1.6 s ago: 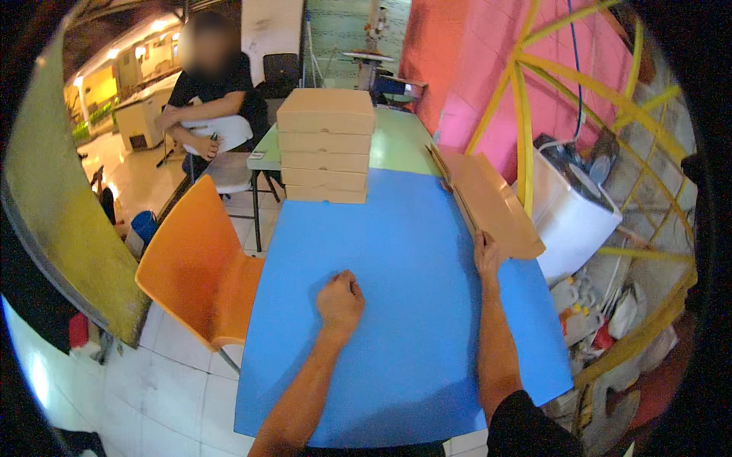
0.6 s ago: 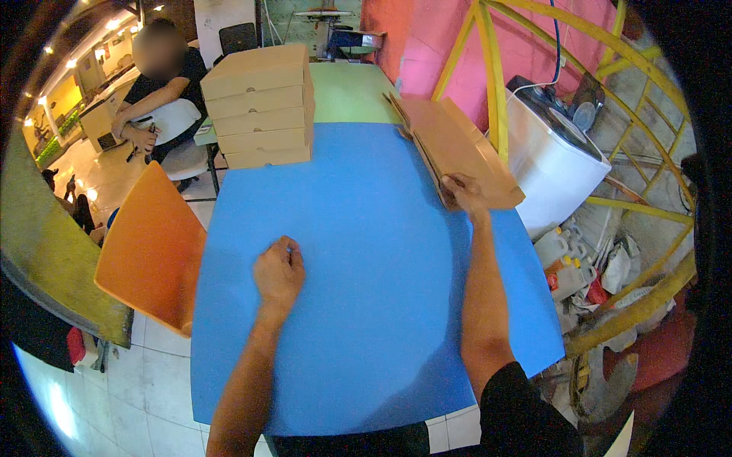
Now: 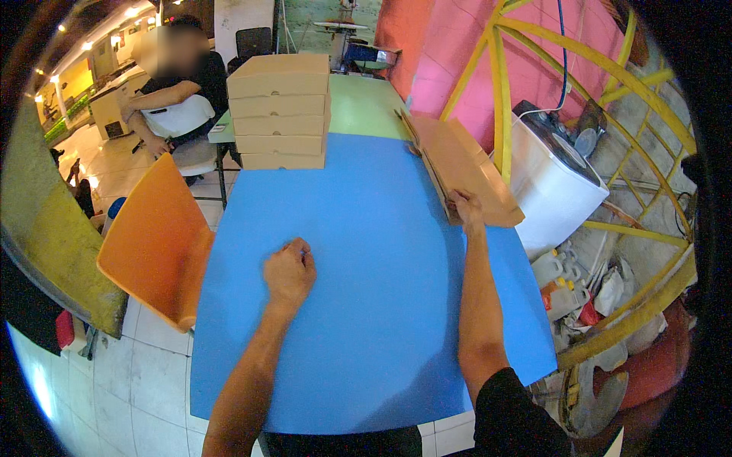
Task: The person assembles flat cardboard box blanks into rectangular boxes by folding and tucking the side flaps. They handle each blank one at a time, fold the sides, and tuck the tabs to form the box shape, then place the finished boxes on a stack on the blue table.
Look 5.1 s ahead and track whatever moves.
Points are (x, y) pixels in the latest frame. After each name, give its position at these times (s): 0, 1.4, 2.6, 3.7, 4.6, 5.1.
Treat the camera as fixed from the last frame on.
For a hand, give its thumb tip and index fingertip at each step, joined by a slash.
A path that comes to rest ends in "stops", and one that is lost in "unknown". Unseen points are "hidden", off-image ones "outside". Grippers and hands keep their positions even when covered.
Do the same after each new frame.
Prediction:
flat brown cardboard box blank: (465, 167) (463, 162) (479, 126) (420, 279) (427, 353) (441, 410)
left hand: (306, 254)/(305, 253) (318, 251)/(315, 249) (322, 251)/(322, 242) (272, 219)/(288, 217) (309, 374)/(255, 335) (504, 325)/(412, 140)
right hand: (449, 191)/(447, 193) (464, 189)/(464, 185) (514, 134)/(512, 128) (534, 316)/(539, 307) (552, 247)/(545, 255) (589, 219)/(601, 193)

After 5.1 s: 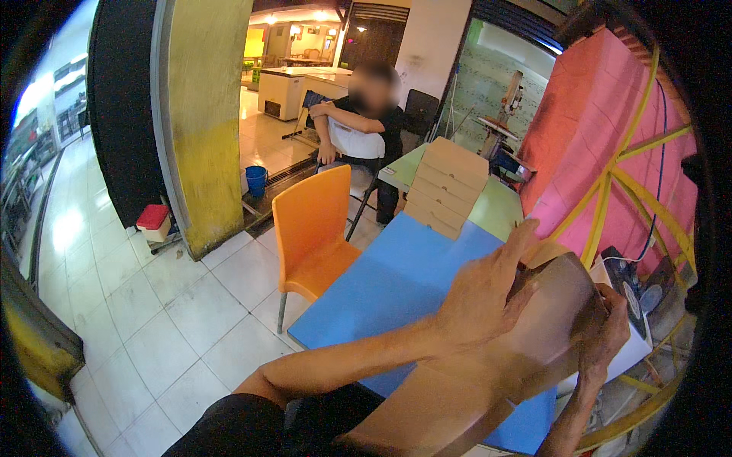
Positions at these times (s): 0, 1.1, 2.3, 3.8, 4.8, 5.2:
flat brown cardboard box blank: (486, 371) (461, 413) (452, 372) (498, 389) (508, 399) (503, 401)
left hand: (535, 293)/(527, 229) (592, 312)/(589, 288) (400, 286)/(388, 293) (421, 300)/(430, 293) (460, 320)/(455, 325) (444, 352)/(455, 323)
right hand: (593, 303)/(603, 289) (607, 322)/(616, 306) (597, 381)/(610, 360) unknown

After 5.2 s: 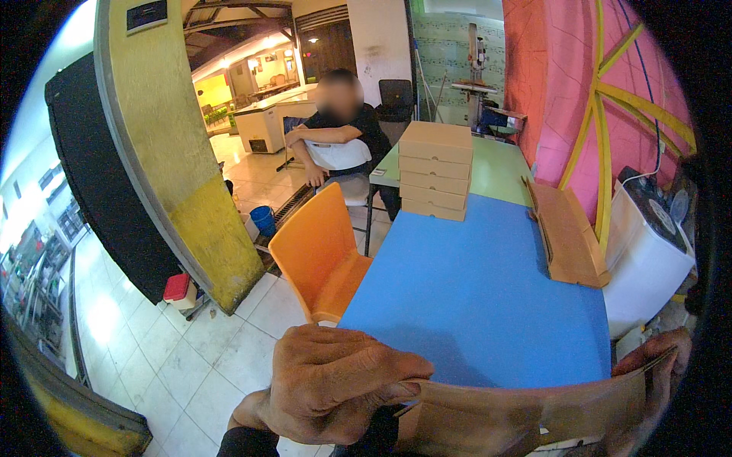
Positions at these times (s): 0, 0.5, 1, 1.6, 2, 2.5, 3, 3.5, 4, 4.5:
flat brown cardboard box blank: (509, 425) (519, 396) (518, 391) (530, 376) (537, 339) (512, 324) (480, 314) (488, 314) (464, 355) (466, 360)
left hand: (415, 397)/(420, 366) (401, 364)/(468, 333) (424, 330)/(451, 321) (456, 342)/(469, 345) (452, 338)/(459, 355) (441, 344)/(445, 338) (421, 291)/(430, 289) (433, 300)/(443, 309) (433, 312)/(437, 324) (429, 334)/(431, 350)
right hand: (647, 366)/(642, 347) (672, 303)/(655, 305) (626, 342)/(618, 334) (633, 355)/(624, 334) (612, 352)/(610, 335) (579, 345)/(569, 344) (524, 346)/(524, 335) (535, 317)/(529, 312) (516, 342)/(512, 349) (521, 361)/(509, 367)

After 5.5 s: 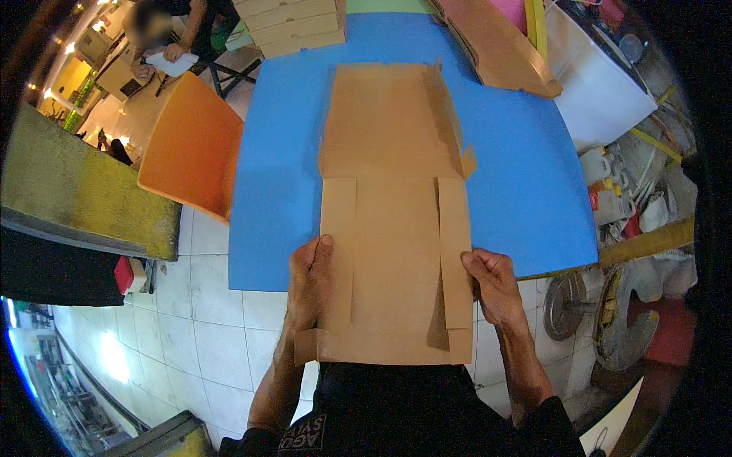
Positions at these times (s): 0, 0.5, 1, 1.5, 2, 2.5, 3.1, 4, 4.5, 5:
flat brown cardboard box blank: (395, 206) (385, 199) (387, 194) (383, 188) (376, 188) (379, 175) (401, 185) (463, 204) (414, 201) (414, 227)
left hand: (326, 238)/(344, 248) (325, 259)/(339, 266) (327, 269)/(337, 278) (327, 275)/(334, 295) (336, 296)/(346, 310) (365, 314)/(370, 327) (517, 313)/(559, 232) (482, 73)/(475, 17) (242, 141)/(260, 86) (332, 161)/(346, 142)
right hand: (468, 250)/(460, 267) (460, 275)/(459, 289) (459, 275)/(460, 289) (461, 270)/(464, 288) (462, 282)/(452, 283) (478, 274)/(470, 266) (595, 247)/(594, 226) (595, 139)/(613, 93) (583, 125)/(576, 85) (442, 97)/(416, 54)

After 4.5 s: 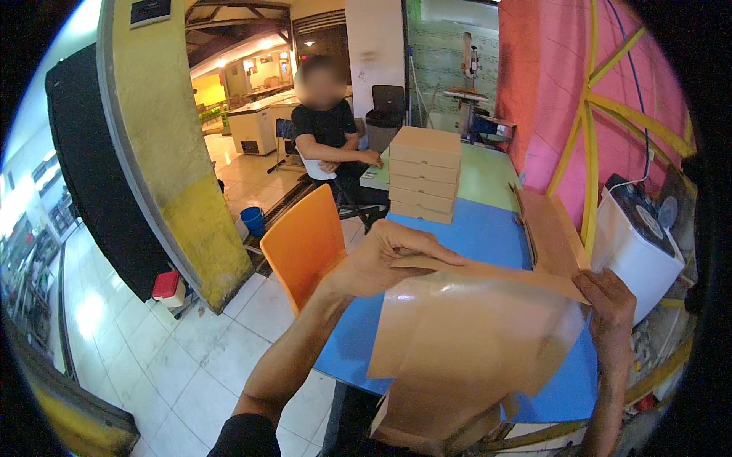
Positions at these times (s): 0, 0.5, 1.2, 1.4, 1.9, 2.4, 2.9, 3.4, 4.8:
flat brown cardboard box blank: (469, 354) (469, 366) (460, 377) (448, 372) (425, 311) (479, 335) (479, 335) (482, 334) (471, 339)
left hand: (443, 280)/(460, 262) (476, 302)/(486, 297) (475, 311)/(461, 307) (435, 301)/(424, 300) (317, 223)/(312, 235) (333, 298)/(331, 308) (241, 273)/(244, 265) (371, 358)/(382, 348) (376, 287)/(380, 282)
right hand: (586, 303)/(584, 280) (518, 288)/(514, 268) (495, 318)/(499, 315) (519, 323)/(520, 319) (570, 265)/(576, 239) (538, 297)/(559, 252) (616, 431)/(632, 410) (450, 393)/(458, 369) (440, 398)/(452, 369)

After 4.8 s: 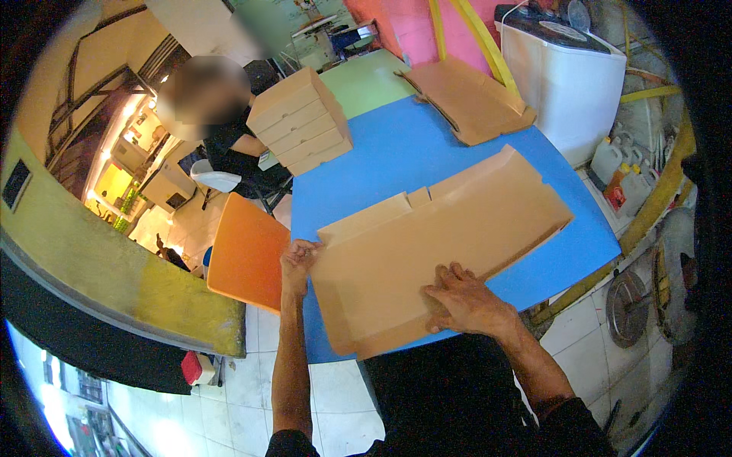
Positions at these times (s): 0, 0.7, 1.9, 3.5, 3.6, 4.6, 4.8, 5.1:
flat brown cardboard box blank: (432, 249) (425, 249) (385, 261) (392, 277) (392, 276) (388, 273) (388, 275) (394, 283)
left hand: (318, 256)/(317, 250) (379, 335)/(382, 324) (487, 300)/(491, 281) (518, 260)/(506, 268) (518, 260)/(506, 269) (514, 267)/(510, 266) (510, 266)/(505, 263) (515, 296)/(511, 292)
right hand: (434, 326)/(430, 291) (560, 238)/(552, 223) (533, 267)/(528, 257) (521, 281)/(530, 267) (520, 281)/(530, 267) (516, 268)/(524, 253) (531, 257)/(539, 242) (536, 236)/(545, 216)

